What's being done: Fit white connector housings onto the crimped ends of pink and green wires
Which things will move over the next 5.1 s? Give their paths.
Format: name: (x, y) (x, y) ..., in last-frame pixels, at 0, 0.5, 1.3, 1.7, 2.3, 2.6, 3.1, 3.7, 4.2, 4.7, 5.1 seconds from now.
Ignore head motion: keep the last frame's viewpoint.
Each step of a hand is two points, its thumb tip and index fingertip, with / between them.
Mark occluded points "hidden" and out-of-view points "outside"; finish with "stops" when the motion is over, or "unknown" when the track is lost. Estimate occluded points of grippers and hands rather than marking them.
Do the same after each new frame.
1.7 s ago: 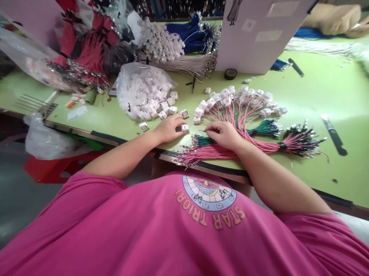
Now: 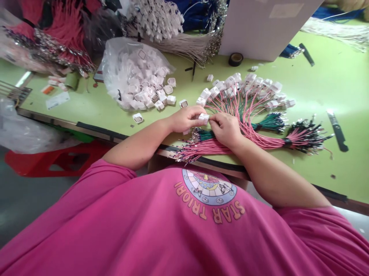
white connector housing: (204, 118) (202, 114) (203, 112) (202, 110) (202, 110) (204, 114) (201, 105) (199, 112) hidden hidden hidden
white connector housing: (187, 131) (187, 131) (187, 131) (187, 131) (187, 131) (187, 131) (187, 131) (188, 128) (198, 110) (202, 113) (202, 113)
green crimped wire: (210, 120) (212, 116) (216, 115) (213, 112) (212, 112) hidden hidden hidden hidden hidden hidden
pink crimped wire: hidden hidden (202, 139) (215, 114) (214, 116) (210, 117) (213, 109) hidden hidden hidden hidden
left hand: (207, 124)/(207, 121) (205, 120)/(205, 114) (206, 115)/(207, 109) (206, 114)/(205, 108) (205, 117)/(204, 108) (207, 122)/(205, 112) (204, 113)/(204, 102) (186, 132)/(188, 125) (201, 119)/(202, 107) (200, 110)/(206, 107) (203, 118)/(199, 109)
right hand: (212, 121)/(209, 125) (213, 135)/(211, 139) (211, 142)/(205, 141) (217, 114)/(215, 119) (216, 116)/(215, 121) (211, 117)/(210, 122) (209, 123)/(207, 127) (212, 126)/(210, 127) (213, 120)/(211, 124) (213, 120)/(212, 125) (215, 118)/(214, 122)

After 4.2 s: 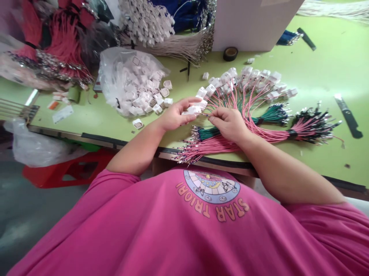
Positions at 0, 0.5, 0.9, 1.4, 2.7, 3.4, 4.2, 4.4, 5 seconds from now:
white connector housing: (194, 110) (199, 113) (198, 113) (200, 117) (198, 114) (199, 111) (196, 107) (197, 104) (195, 114)
pink crimped wire: hidden hidden hidden hidden (210, 116) (212, 116) (213, 107) (210, 108) hidden
left hand: (199, 119)/(199, 106) (197, 110)/(203, 106) (201, 118)/(197, 109) (204, 125)/(203, 115) (203, 119)/(203, 111) (205, 116)/(203, 110) (202, 114)/(199, 105) (199, 110)/(197, 101) (189, 106)/(188, 98)
right hand: (211, 118)/(210, 122) (211, 119)/(210, 123) (213, 116)/(213, 120) (211, 119)/(210, 123) (209, 126)/(209, 128) (215, 118)/(214, 122) (215, 111)/(209, 113) (209, 121)/(200, 120) (209, 118)/(210, 121)

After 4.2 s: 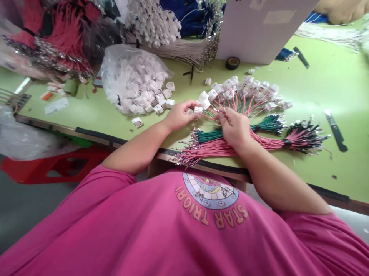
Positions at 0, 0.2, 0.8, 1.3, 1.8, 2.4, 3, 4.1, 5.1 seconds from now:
white connector housing: hidden hidden (184, 106) (199, 118) (198, 120) (202, 121) (200, 117) (204, 120) (203, 120)
left hand: (203, 118)/(201, 109) (200, 114)/(199, 105) (190, 109)/(190, 101) (200, 118)/(205, 113) (200, 120)/(206, 109) (206, 126)/(205, 118) (204, 118)/(202, 113) (206, 128)/(201, 118) (204, 127)/(200, 118)
right hand: (217, 116)/(210, 118) (209, 125)/(200, 124) (210, 122)/(210, 126) (212, 121)/(213, 125) (213, 121)/(214, 127) (210, 121)/(212, 126) (213, 120)/(217, 128) (210, 124)/(212, 130) (211, 124)/(214, 130)

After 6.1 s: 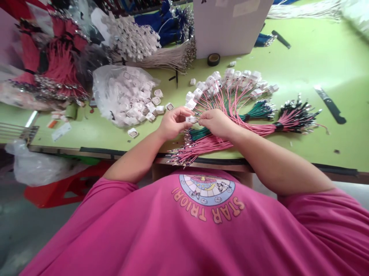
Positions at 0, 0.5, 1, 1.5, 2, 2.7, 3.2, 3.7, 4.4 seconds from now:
white connector housing: (191, 120) (192, 121) (190, 117) (191, 118) (189, 108) (189, 106) hidden hidden hidden
white connector housing: hidden hidden hidden hidden hidden hidden (179, 112) (184, 116) (188, 118)
left hand: (193, 127)/(189, 118) (196, 126)/(190, 118) (194, 122)/(188, 115) (196, 123)/(192, 116) (190, 114)/(189, 108) (175, 111)/(177, 99) (183, 118)/(181, 108) (188, 117)/(188, 114) (190, 119)/(192, 112)
right hand: (200, 123)/(204, 127) (200, 121)/(202, 127) (200, 120)/(200, 126) (198, 119)/(197, 125) (197, 133)/(196, 134) (199, 131)/(199, 133) (201, 121)/(200, 123) (200, 119)/(201, 122) (204, 121)/(204, 125)

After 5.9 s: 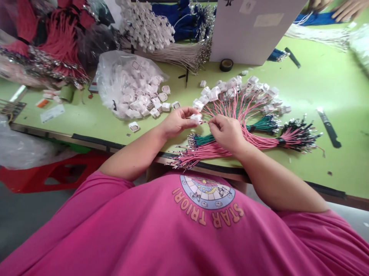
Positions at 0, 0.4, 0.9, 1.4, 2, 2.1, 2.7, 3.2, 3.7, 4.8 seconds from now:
white connector housing: (196, 118) (199, 125) (195, 109) (193, 116) hidden hidden hidden hidden hidden hidden
white connector housing: (176, 105) (176, 105) (176, 108) (177, 109) (190, 116) (192, 117) (195, 123) (197, 124) (194, 120) (197, 121)
pink crimped wire: (208, 122) (206, 126) (208, 114) hidden hidden hidden hidden hidden hidden hidden
left hand: (200, 124)/(197, 115) (204, 130)/(201, 122) (195, 115)/(195, 108) (177, 116)/(175, 106) (187, 129)/(193, 123) (191, 123)/(196, 118) (194, 120)/(197, 118) (203, 129)/(200, 122) (200, 124)/(197, 118) (201, 124)/(198, 118)
right hand: (211, 124)/(208, 128) (206, 127)/(208, 134) (205, 133)/(201, 134) (206, 132)/(203, 134) (204, 129)/(201, 131) (205, 127)/(203, 130) (209, 125)/(206, 128) (206, 126)/(203, 130) (204, 130)/(203, 131) (211, 123)/(209, 127)

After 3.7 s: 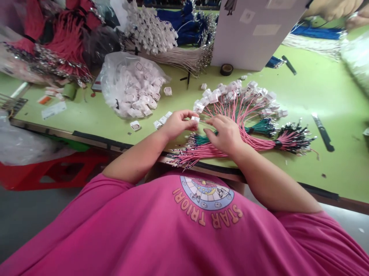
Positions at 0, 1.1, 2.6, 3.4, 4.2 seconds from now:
white connector housing: (195, 120) (198, 121) (201, 122) (197, 112) (194, 118)
left hand: (201, 124)/(198, 119) (202, 125)/(199, 119) (206, 129)/(200, 121) (196, 117)/(195, 105) (179, 122)/(178, 117)
right hand: (205, 130)/(203, 131) (212, 124)/(210, 127) (207, 124)/(212, 132) (203, 136)/(201, 140) (207, 127)/(206, 131)

